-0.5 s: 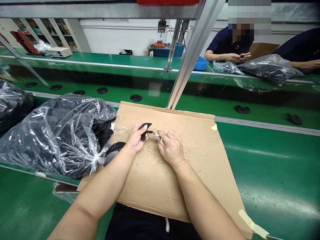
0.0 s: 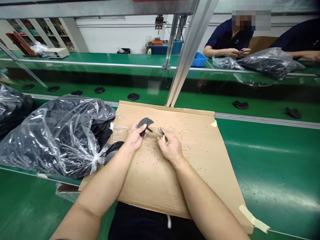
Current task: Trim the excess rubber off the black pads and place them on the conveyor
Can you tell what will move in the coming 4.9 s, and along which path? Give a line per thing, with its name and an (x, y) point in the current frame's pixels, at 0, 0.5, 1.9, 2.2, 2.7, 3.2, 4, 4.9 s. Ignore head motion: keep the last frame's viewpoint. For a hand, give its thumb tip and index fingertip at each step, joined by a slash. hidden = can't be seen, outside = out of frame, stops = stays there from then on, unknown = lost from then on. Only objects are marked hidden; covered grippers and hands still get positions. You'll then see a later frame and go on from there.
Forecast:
cream-handled cutting pliers: (162, 135) (158, 138) (154, 141) (154, 141) (154, 141) (164, 141) (151, 143) (152, 143)
black curved rubber pad: (145, 125) (144, 128) (144, 133) (144, 133) (146, 134) (140, 131) (141, 134) (144, 135)
left hand: (147, 125)/(143, 122) (145, 123)/(145, 122) (148, 127)/(151, 127) stops
right hand: (159, 137)/(158, 128) (156, 141)/(155, 130) (154, 145)/(149, 135) (154, 144)/(151, 134) (157, 146)/(152, 137) (158, 138)/(154, 135) (153, 145)/(150, 135) (157, 145)/(152, 138)

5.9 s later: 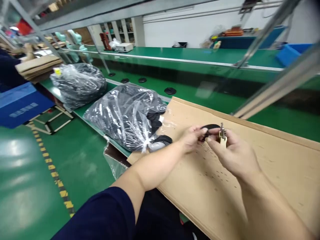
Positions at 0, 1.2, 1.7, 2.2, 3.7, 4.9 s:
cream-handled cutting pliers: (222, 136) hidden hidden (235, 146) (233, 150) (224, 153)
black curved rubber pad: (210, 130) hidden hidden (208, 134) (213, 144) (212, 140)

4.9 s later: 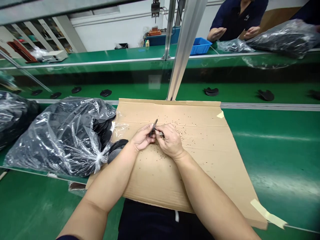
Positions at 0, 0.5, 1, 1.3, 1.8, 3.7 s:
cream-handled cutting pliers: (162, 135) (168, 129) (171, 127) (170, 128) (169, 128) outside
black curved rubber pad: (153, 127) (140, 99) (129, 91) stops
left hand: (154, 124)/(157, 126) (143, 99)/(141, 93) (144, 122)/(141, 117) (121, 161)/(119, 142) (126, 146)/(127, 144) unknown
right hand: (157, 132)/(153, 130) (162, 127)/(162, 124) (164, 125)/(165, 122) (163, 125)/(164, 122) (161, 126)/(162, 123) outside

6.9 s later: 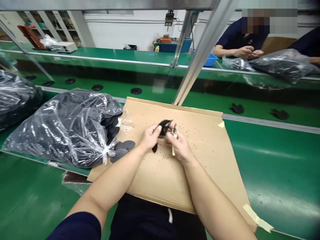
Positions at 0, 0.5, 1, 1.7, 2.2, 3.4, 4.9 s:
cream-handled cutting pliers: (174, 137) (174, 136) (176, 137) (170, 134) (169, 134) (182, 135) (165, 140)
black curved rubber pad: (165, 127) (157, 124) (161, 129) (154, 124) (155, 125) (164, 131) (154, 131)
small flat black disc: (154, 147) (150, 140) (154, 147) (148, 141) (149, 143) (153, 147) (147, 145)
left hand: (163, 126)/(164, 126) (155, 120)/(154, 125) (167, 128)/(164, 129) (157, 122)/(156, 125) (159, 124)/(156, 126) (167, 130)/(163, 125) (158, 130)/(163, 125)
right hand: (167, 133)/(166, 125) (164, 139)/(169, 125) (167, 136)/(169, 130) (168, 136)/(170, 126) (172, 137)/(170, 127) (173, 133)/(174, 132) (167, 144)/(161, 134)

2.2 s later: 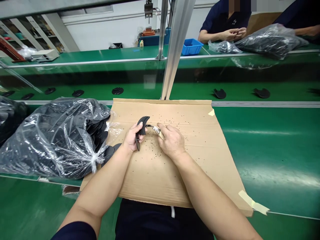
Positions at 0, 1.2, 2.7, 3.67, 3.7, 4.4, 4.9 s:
cream-handled cutting pliers: (158, 131) (169, 131) (154, 138) (153, 140) (153, 140) (154, 139) (166, 134)
black curved rubber pad: (143, 124) (154, 129) (143, 130) (147, 134) (147, 134) (143, 122) (143, 122)
small flat black disc: (138, 143) (141, 147) (135, 146) (136, 147) (136, 147) (146, 140) (154, 129)
left hand: (144, 123)/(143, 125) (153, 128)/(150, 123) (145, 129)/(150, 124) (147, 132)/(150, 127) (147, 132)/(150, 127) (142, 119)/(136, 119) (148, 127)/(145, 120)
right hand: (161, 134)/(157, 124) (159, 130)/(161, 128) (156, 142)/(150, 132) (159, 144)/(152, 139) (159, 145)/(152, 140) (150, 141)/(148, 139) (157, 130)/(160, 130)

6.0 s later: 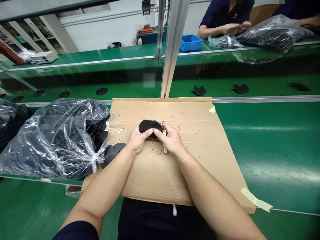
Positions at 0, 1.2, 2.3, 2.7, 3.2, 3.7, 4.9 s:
cream-handled cutting pliers: (165, 134) (162, 135) (174, 127) (189, 89) (195, 80) (176, 127) (159, 129)
black curved rubber pad: (150, 127) (150, 127) (143, 92) (134, 93) stops
black curved rubber pad: (199, 91) (199, 91) (199, 91) (186, 89) (190, 81) (160, 124) (145, 124)
left hand: (153, 130)/(152, 124) (150, 126)/(151, 122) (146, 98)/(144, 90) (153, 118)/(151, 115) (152, 118)/(151, 115) (150, 116)/(151, 122) (146, 123)/(147, 121)
right hand: (154, 130)/(156, 130) (154, 132)/(152, 129) (169, 121)/(168, 120) (184, 91)/(188, 91) (191, 86)/(196, 83) (166, 127)/(165, 125) (157, 132)/(156, 123)

